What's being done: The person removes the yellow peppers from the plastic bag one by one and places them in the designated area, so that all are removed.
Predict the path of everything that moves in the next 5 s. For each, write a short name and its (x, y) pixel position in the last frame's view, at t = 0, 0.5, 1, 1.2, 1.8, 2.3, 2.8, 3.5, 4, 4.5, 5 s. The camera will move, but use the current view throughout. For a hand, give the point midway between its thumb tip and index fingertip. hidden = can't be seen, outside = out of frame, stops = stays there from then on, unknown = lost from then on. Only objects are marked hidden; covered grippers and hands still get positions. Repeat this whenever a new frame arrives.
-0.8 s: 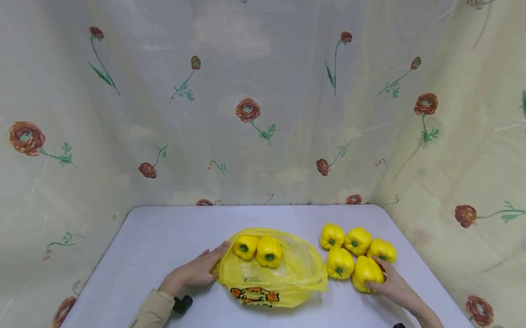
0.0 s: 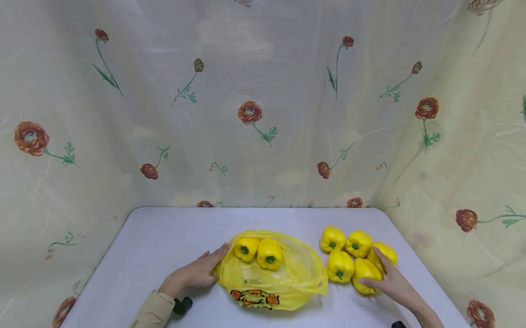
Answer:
right hand: (365, 256) (355, 243) (334, 228) (325, 225) (300, 223) (286, 226) (277, 234) (276, 240) stops

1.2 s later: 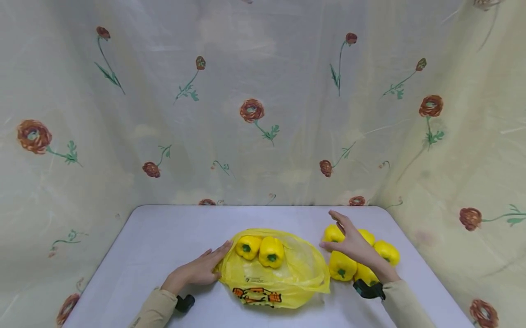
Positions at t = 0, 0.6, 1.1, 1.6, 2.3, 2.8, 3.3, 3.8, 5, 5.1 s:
yellow bell pepper: (271, 251) (271, 251) (271, 251) (271, 251) (271, 253) (271, 252) (271, 254) (273, 252) (293, 244) (298, 245)
right hand: (327, 224) (302, 221) (288, 225) (279, 233) (277, 239) (277, 242) (276, 244) (277, 242) (298, 234) (302, 235)

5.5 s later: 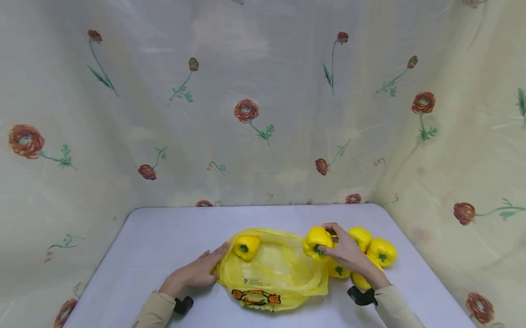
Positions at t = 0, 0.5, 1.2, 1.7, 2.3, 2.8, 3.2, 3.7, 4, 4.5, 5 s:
yellow bell pepper: (317, 243) (361, 244) (402, 266) (399, 278) stops
right hand: (321, 232) (363, 235) (402, 253) (398, 262) (394, 260) (404, 258) (405, 246) (386, 233) (359, 226) (320, 221) (290, 220)

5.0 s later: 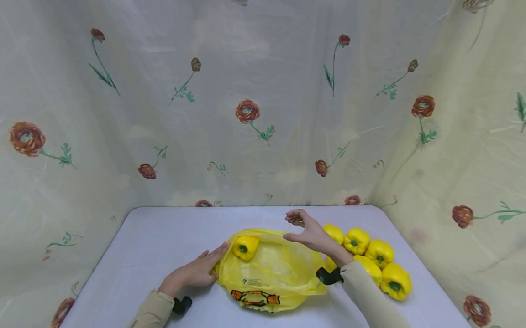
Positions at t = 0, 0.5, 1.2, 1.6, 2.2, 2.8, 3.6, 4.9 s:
yellow bell pepper: (246, 247) (246, 247) (245, 247) (245, 246) (244, 249) (245, 252) (243, 257) (268, 237)
right hand: (290, 221) (270, 222) (255, 233) (254, 233) (253, 238) (255, 240) (253, 248) (275, 231)

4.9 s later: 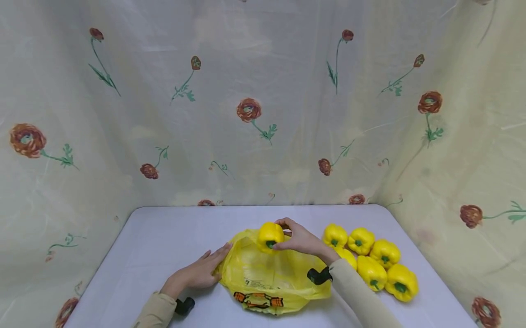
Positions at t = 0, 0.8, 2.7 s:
yellow bell pepper: (270, 237) (306, 222) hidden
right hand: (278, 231) (313, 215) unknown

